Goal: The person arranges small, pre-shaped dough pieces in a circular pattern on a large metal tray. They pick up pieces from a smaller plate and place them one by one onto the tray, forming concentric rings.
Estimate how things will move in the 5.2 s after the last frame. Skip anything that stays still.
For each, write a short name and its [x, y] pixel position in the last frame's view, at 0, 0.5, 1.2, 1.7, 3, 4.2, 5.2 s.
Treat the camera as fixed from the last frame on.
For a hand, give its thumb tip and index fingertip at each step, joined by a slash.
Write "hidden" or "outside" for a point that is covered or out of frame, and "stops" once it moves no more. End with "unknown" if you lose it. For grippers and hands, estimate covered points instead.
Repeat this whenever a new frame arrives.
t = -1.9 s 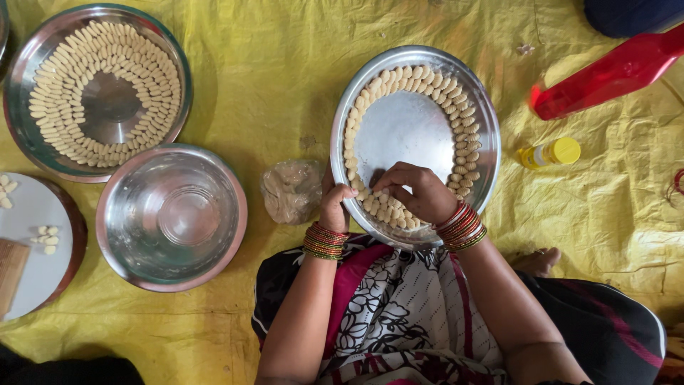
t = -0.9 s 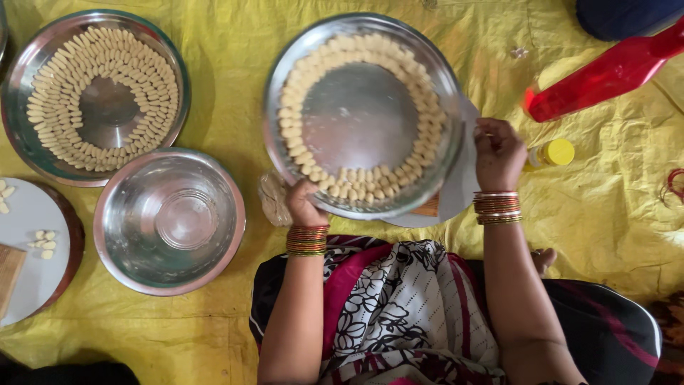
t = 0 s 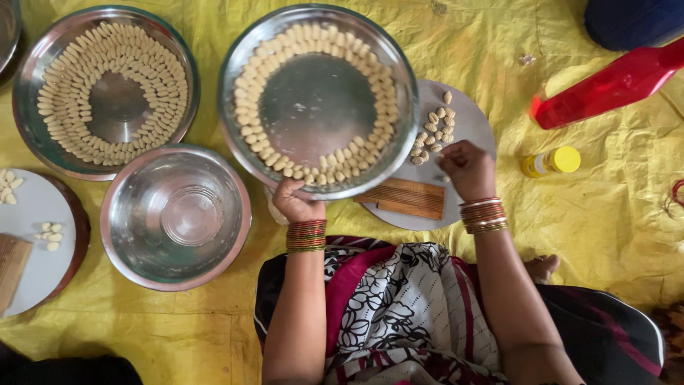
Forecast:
round steel tray with dough pieces: [317, 102] [386, 128] [379, 124] [380, 125] [343, 114] [370, 121] [331, 111]
small oval dough piece: [439, 155] [419, 165] [403, 175] hidden hidden hidden hidden
small oval dough piece: hidden hidden hidden hidden [442, 141] [402, 167] hidden
left hand: [299, 183]/[290, 167] [331, 186]/[328, 169] [329, 185]/[324, 165] [329, 185]/[323, 168] [308, 184]/[300, 165] [324, 184]/[317, 162] [299, 181]/[293, 165]
right hand: [440, 159]/[445, 154] [424, 165]/[421, 158] [409, 179]/[408, 171] [414, 172]/[412, 165] [445, 147]/[446, 137] [416, 169]/[407, 164] [445, 150]/[448, 145]

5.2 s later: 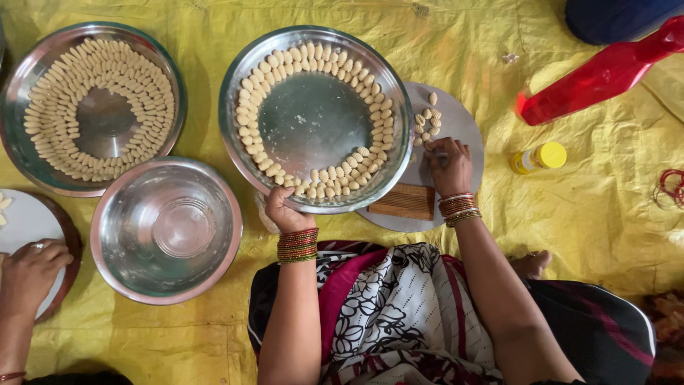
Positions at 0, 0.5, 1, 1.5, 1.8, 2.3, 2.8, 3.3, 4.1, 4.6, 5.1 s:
round steel tray with dough pieces: [315, 119] [328, 121] [327, 122] [331, 123] [340, 124] [357, 128] [355, 129] [327, 122] [300, 122] [354, 132] [369, 140]
small oval dough piece: [430, 148] hidden hidden hidden [414, 148] [392, 163] [391, 167] hidden hidden hidden hidden
small oval dough piece: hidden hidden hidden hidden hidden hidden hidden hidden [419, 156] [425, 152] [406, 180]
left hand: [285, 190]/[279, 174] [293, 190]/[282, 166] [293, 189]/[283, 168] [295, 189]/[285, 168] [301, 190]/[292, 169] [310, 191]/[302, 167] [310, 191]/[299, 164] [288, 190]/[282, 173] [274, 192]/[269, 178] [306, 194]/[298, 171] [316, 197]/[309, 166]
right hand: [430, 152]/[433, 147] [431, 153]/[432, 146] [429, 151]/[433, 145] [429, 149]/[434, 140] [418, 152]/[419, 139] [399, 166]/[399, 159] [399, 170]/[393, 161] [442, 150]/[437, 135] [419, 161]/[421, 151] [429, 155]/[427, 148] [411, 179]/[406, 174]

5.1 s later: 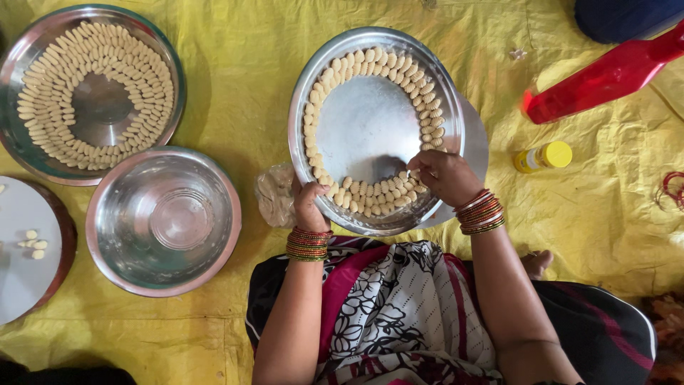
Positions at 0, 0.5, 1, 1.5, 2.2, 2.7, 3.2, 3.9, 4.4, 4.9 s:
round steel tray with dough pieces: [376, 130] [378, 132] [364, 127] [317, 112] [330, 114] [353, 117] [369, 125] [365, 126] [319, 96] [309, 95]
small oval dough piece: hidden hidden hidden hidden [435, 137] [419, 136] [410, 157] hidden hidden hidden
left hand: [320, 187]/[313, 156] [322, 187]/[316, 158] [311, 184]/[306, 159] [286, 183]/[273, 163] [295, 181]/[282, 157] [307, 182]/[298, 158] [316, 184]/[309, 152] [313, 182]/[308, 158] [278, 188]/[268, 164] [277, 187]/[269, 165]
right hand: [417, 171]/[412, 166] [413, 172]/[406, 163] [452, 140]/[448, 129] [441, 152]/[441, 119] [439, 143]/[440, 136] [423, 143]/[424, 132] [416, 157]/[413, 148] [448, 138]/[446, 129] [431, 153]/[432, 137] [410, 161]/[413, 155]

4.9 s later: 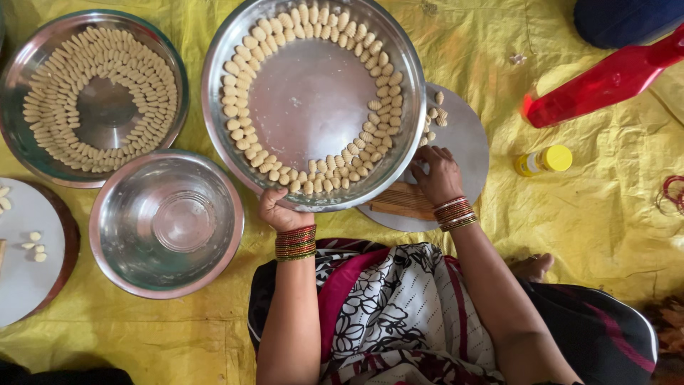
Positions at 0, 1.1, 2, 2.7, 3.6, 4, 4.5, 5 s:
round steel tray with dough pieces: [313, 98] [380, 128] [380, 129] [372, 126] [372, 128] [360, 122] [311, 102] [338, 107]
left hand: [281, 190]/[272, 167] [319, 193]/[315, 167] [321, 193]/[318, 168] [317, 191]/[309, 163] [317, 191]/[309, 163] [308, 188]/[304, 166] [276, 190]/[268, 167] [295, 184]/[290, 164]
right hand: [414, 165]/[416, 158] [429, 152]/[426, 144] [432, 151]/[424, 145] [413, 171]/[415, 161] [426, 162]/[417, 149] [458, 141]/[457, 126] [437, 158]/[434, 131] [441, 159]/[439, 141]

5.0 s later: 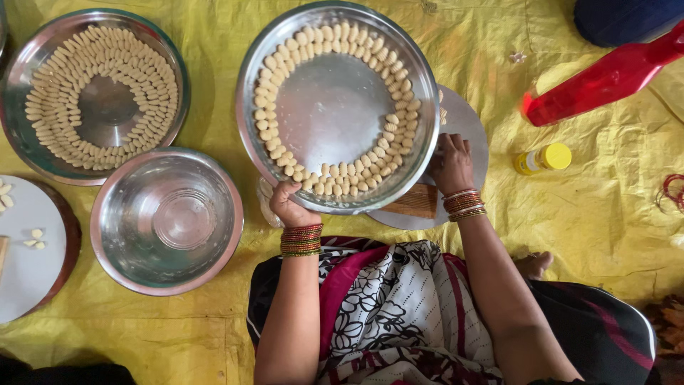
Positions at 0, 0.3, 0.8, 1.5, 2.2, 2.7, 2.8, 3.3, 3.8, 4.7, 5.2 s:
round steel tray with dough pieces: [337, 107] [349, 114] [372, 123] [380, 130] [378, 129] [383, 131] [383, 131] [378, 128] [324, 103] [319, 106] [341, 107]
small oval dough piece: hidden hidden [456, 133] [423, 148] [419, 150] [425, 150] [425, 149] hidden hidden hidden hidden
left hand: [294, 184]/[289, 164] [299, 186]/[292, 160] [313, 188]/[309, 161] [320, 189]/[315, 158] [319, 188]/[316, 158] [322, 189]/[317, 158] [322, 189]/[315, 158] [319, 186]/[314, 155] [284, 181]/[277, 164] [284, 183]/[273, 161] [300, 181]/[295, 162]
right hand: [439, 158]/[437, 140] [439, 154]/[439, 142] [457, 138]/[461, 128] [432, 150]/[426, 140] [422, 157]/[421, 150] [430, 150]/[427, 143] [431, 150]/[428, 143] [439, 145]/[435, 137] [441, 147]/[443, 132] [421, 152]/[421, 144] [444, 144]/[450, 134]

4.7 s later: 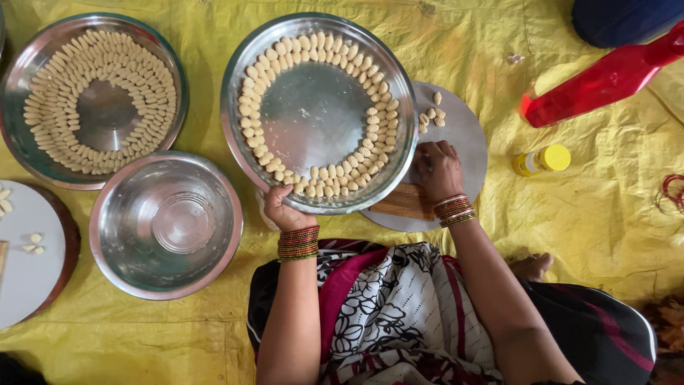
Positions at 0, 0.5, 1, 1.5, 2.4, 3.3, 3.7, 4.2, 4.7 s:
round steel tray with dough pieces: [320, 112] [341, 113] [397, 130] [420, 149] [305, 93] [321, 108] [324, 108] [356, 106] [357, 110]
small oval dough piece: hidden [444, 145] [386, 183] [384, 204] hidden hidden hidden hidden hidden
small oval dough piece: hidden hidden hidden hidden hidden [444, 106] [455, 95] [324, 155] [321, 160]
left hand: [285, 187]/[274, 165] [300, 185]/[295, 167] [342, 199]/[333, 164] [361, 214]/[356, 177] [281, 177]/[278, 160] [292, 181]/[282, 157] [297, 180]/[286, 151] [309, 178]/[303, 151] [311, 179]/[303, 144]
right hand: [419, 158]/[420, 150] [442, 150]/[448, 140] [385, 194]/[389, 176] [389, 207]/[386, 195] [458, 137]/[458, 119] [440, 114]/[449, 104] [458, 99]/[457, 88] [335, 156]/[328, 148] [328, 157]/[320, 152]

